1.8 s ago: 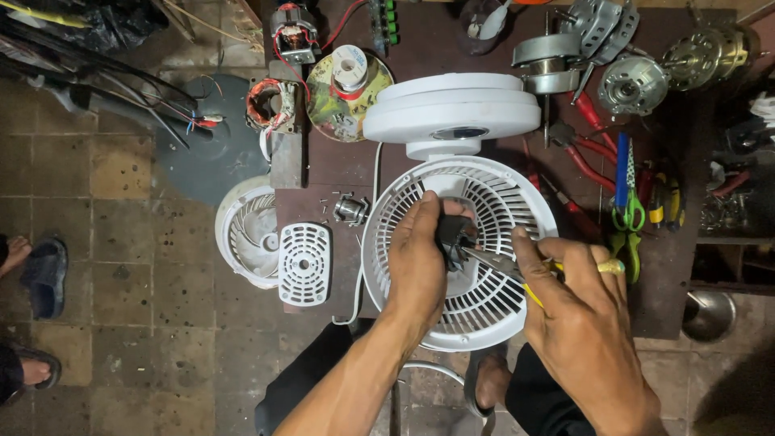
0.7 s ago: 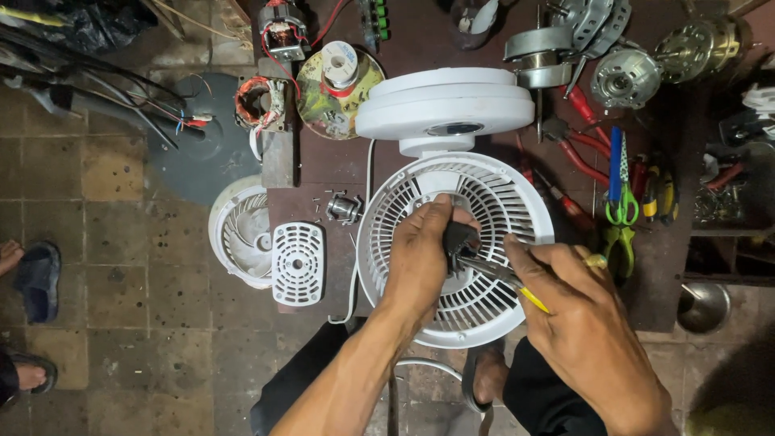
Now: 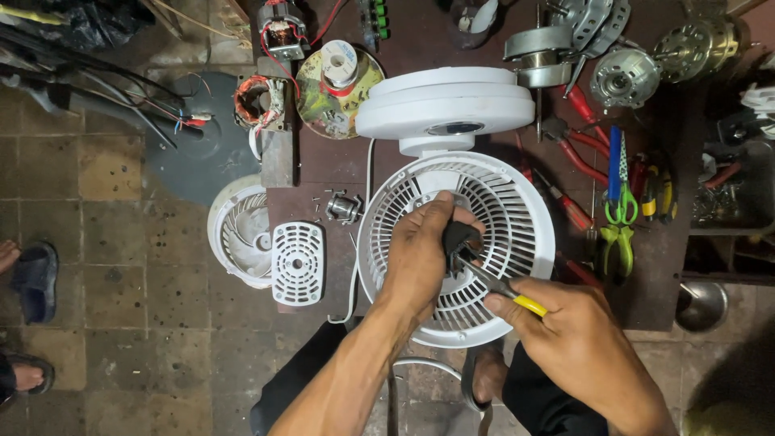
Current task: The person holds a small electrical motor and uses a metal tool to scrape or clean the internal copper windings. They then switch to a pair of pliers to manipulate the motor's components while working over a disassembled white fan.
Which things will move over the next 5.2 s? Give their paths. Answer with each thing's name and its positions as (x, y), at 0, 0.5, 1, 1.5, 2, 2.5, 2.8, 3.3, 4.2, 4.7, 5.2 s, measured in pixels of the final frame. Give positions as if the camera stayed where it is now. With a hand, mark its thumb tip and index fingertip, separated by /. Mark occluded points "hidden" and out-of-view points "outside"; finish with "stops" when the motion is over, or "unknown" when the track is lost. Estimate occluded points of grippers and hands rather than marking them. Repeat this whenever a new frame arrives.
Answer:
small black motor stator with copper windings: (460, 243) (461, 246) (468, 253) (466, 251) (463, 248) (463, 248) (464, 249) (454, 247) (440, 236) (443, 239) (445, 242)
yellow-handled needle-nose pliers: (504, 288) (502, 290) (515, 285) (516, 284) (511, 283) (504, 289) (499, 290) (492, 292) (473, 265) (480, 278) (474, 286)
left hand: (448, 192)/(475, 227) (450, 192)/(480, 233) (459, 197)/(488, 238) (453, 196)/(486, 235) (448, 198)/(483, 237) (446, 200)/(480, 235) (451, 190)/(484, 235) (441, 188)/(476, 231) (420, 183)/(458, 215) (428, 182)/(462, 218) (431, 180)/(465, 220)
right hand: (491, 303)/(522, 326) (490, 305)/(521, 337) (513, 303)/(506, 264) (519, 300)/(511, 257) (519, 301)/(509, 250) (495, 307)/(494, 280) (478, 304)/(512, 340) (475, 325)/(478, 300) (468, 271)/(480, 254) (474, 296)/(466, 287) (482, 287)/(471, 312)

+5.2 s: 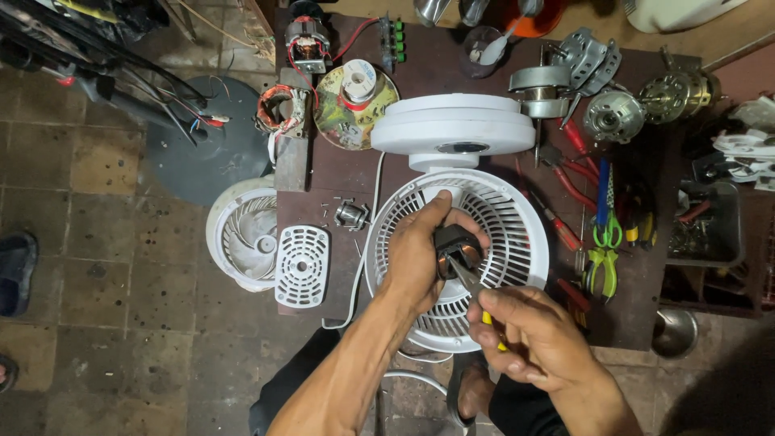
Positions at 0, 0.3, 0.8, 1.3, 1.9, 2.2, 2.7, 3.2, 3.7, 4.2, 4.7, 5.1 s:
small black motor stator with copper windings: (457, 249) (452, 244) (451, 241) (448, 237) (445, 237) (452, 244) (452, 244) (450, 245) (450, 245) (457, 246) (458, 245) (452, 238)
yellow-handled needle-nose pliers: (478, 294) (474, 299) (479, 295) (475, 291) (479, 288) (496, 278) (493, 282) (490, 279) (489, 278) (486, 283) (484, 287) (504, 277)
left hand: (447, 192)/(477, 230) (435, 188)/(466, 223) (429, 188)/(466, 222) (421, 187)/(460, 217) (411, 192)/(449, 214) (419, 191)/(467, 220) (417, 191)/(471, 220) (416, 191)/(469, 221) (419, 193)/(468, 220) (421, 196)/(476, 226) (414, 203)/(473, 228) (407, 200)/(463, 212)
right hand: (485, 295)/(474, 318) (486, 294)/(468, 325) (465, 311)/(487, 305) (470, 302)/(478, 289) (480, 294)/(475, 314) (493, 290)/(493, 262) (489, 293)/(490, 255) (481, 289)/(492, 249) (481, 288)/(491, 248) (485, 291)/(491, 270) (482, 295)/(484, 279) (505, 295)/(510, 245)

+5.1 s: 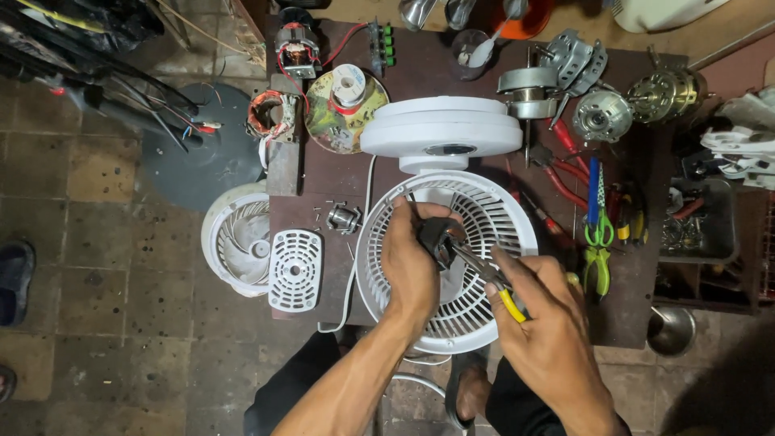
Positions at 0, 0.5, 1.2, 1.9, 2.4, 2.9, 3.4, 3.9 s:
small black motor stator with copper windings: (440, 240) (444, 243) (438, 243) (446, 250) (415, 235) (429, 235) (432, 244) (431, 242)
yellow-handled needle-nose pliers: (494, 277) (493, 283) (491, 285) (493, 284) (607, 236) (554, 269) stops
black-and-yellow combination pliers: (630, 218) (630, 218) (630, 218) (630, 218) (630, 218) (630, 218) (644, 223) (646, 238)
left hand: (394, 203)/(451, 214) (404, 204)/(456, 220) (395, 196)/(456, 223) (403, 195)/(464, 233) (377, 189)/(430, 205) (392, 191)/(436, 207) (402, 196)/(444, 216) (400, 196)/(444, 214)
right hand: (494, 295)/(498, 246) (495, 298)/(490, 253) (493, 303)/(490, 256) (518, 282)/(491, 257) (593, 235)/(609, 234) (619, 222)/(625, 219) (609, 240)/(631, 232) (619, 260)/(626, 260)

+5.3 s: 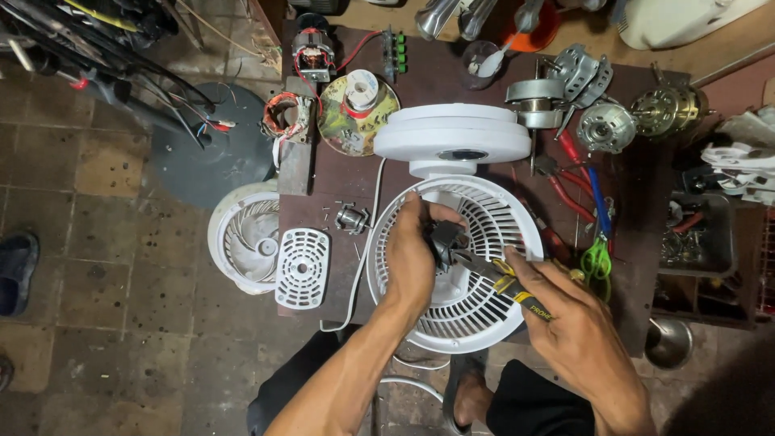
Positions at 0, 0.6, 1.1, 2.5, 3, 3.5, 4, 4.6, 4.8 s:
yellow-handled needle-nose pliers: (558, 275) (558, 275) (558, 275) (558, 275) (558, 275) (558, 275) (558, 275) (557, 259) (577, 251)
black-and-yellow combination pliers: (501, 277) (495, 280) (508, 275) (497, 276) (528, 266) (582, 234) (584, 226) stops
left hand: (402, 196)/(461, 222) (404, 197)/(455, 221) (406, 200)/(460, 227) (396, 208)/(450, 220) (397, 203)/(450, 221) (395, 197)/(448, 219) (394, 194)/(441, 211) (409, 194)/(442, 211) (405, 196)/(446, 216)
right hand: (534, 310)/(506, 246) (515, 317)/(508, 257) (515, 295)/(525, 267) (520, 309)/(507, 254) (512, 268)/(521, 259) (565, 252)/(587, 245) (575, 248)/(594, 220) (552, 273)/(549, 262) (606, 256)/(597, 256)

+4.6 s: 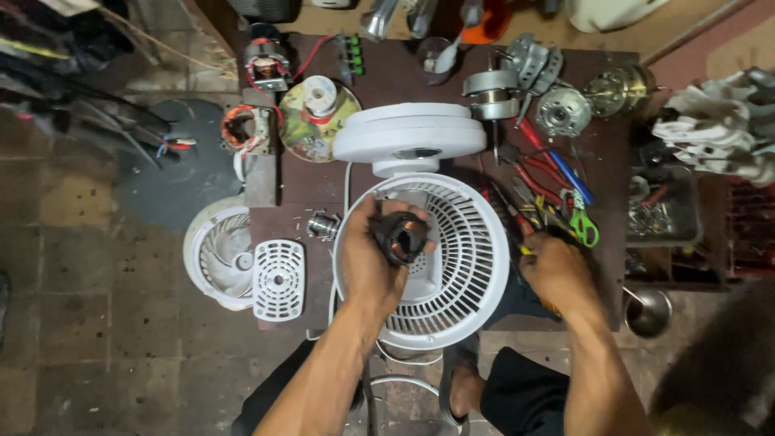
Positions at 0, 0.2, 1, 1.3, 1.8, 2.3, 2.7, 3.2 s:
yellow-handled needle-nose pliers: (528, 245) (543, 235) (446, 292) (446, 295) (452, 293) (449, 292) stops
left hand: (370, 196)/(405, 209) (367, 199)/(408, 215) (361, 201)/(408, 217) (363, 201)/(418, 222) (374, 208)/(425, 221) (367, 204)/(422, 223) (363, 205)/(417, 224) (360, 202)/(413, 221)
right hand: (524, 259)/(521, 248) (570, 237)/(562, 238) (440, 309)/(431, 315) (442, 311)/(433, 313) (448, 309)/(450, 303) (447, 309)/(450, 288) (445, 306)/(446, 292) (441, 301)/(443, 287)

